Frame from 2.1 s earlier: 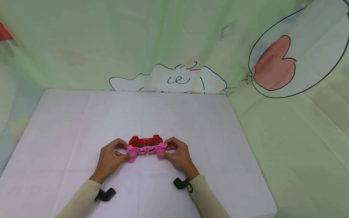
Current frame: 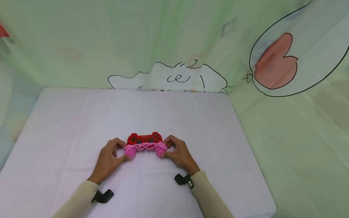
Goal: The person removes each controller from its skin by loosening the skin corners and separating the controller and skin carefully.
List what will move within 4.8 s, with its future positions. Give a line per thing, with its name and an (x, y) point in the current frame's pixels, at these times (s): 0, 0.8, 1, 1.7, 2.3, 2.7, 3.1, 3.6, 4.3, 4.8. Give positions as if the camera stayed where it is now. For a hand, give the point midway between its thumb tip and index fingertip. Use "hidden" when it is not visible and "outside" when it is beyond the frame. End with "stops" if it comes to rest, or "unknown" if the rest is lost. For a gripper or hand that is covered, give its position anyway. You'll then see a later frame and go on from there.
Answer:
red game controller: (145, 140) (145, 138) (145, 138) (143, 138) (143, 137) (143, 135) (143, 134) (145, 129) stops
pink silicone controller skin: (145, 147) (146, 144) (146, 144) (144, 147) (144, 147) (144, 146) (144, 145) (145, 146) (146, 158) (141, 164)
left hand: (137, 152) (137, 151) (137, 152) (135, 150) (135, 148) (136, 147) (136, 146) (138, 146) (142, 158) (141, 163)

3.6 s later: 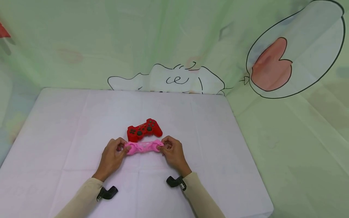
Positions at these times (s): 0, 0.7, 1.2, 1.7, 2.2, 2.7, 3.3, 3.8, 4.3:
pink silicone controller skin: (144, 147) (145, 158) (140, 164) (140, 163) (140, 162) (141, 162) (143, 160) (141, 161) (137, 163)
left hand: (137, 147) (141, 158) (140, 163) (140, 160) (140, 154) (155, 151) (159, 149) (139, 144) (130, 161)
right hand: (167, 146) (167, 153) (167, 152) (161, 157) (166, 160) (167, 164) (170, 168) (168, 159) (138, 152)

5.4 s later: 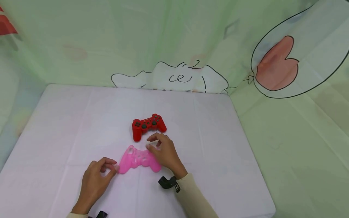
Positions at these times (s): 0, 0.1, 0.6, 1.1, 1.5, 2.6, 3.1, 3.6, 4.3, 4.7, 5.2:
pink silicone controller skin: (140, 158) (140, 158) (140, 158) (141, 157) (141, 155) (113, 123) (100, 113) (98, 117) stops
left hand: (126, 165) (127, 161) (132, 159) (136, 161) (134, 158) (105, 127) (94, 115) (93, 115) (95, 115) (100, 114) (134, 123)
right hand: (155, 144) (163, 151) (164, 162) (166, 159) (165, 158) (140, 125) (124, 116) (120, 119) (121, 122) (128, 118) (157, 116)

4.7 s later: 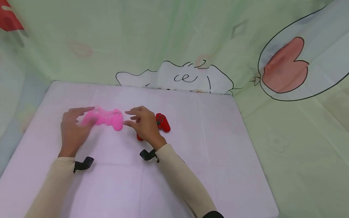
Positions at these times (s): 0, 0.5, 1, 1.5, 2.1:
red game controller: (153, 124) (153, 124) (153, 123) (153, 124) (158, 117)
left hand: (104, 112) (138, 123) (151, 124) (151, 125) (157, 116)
right hand: (133, 117) (161, 116) (170, 122) (169, 122) (176, 118)

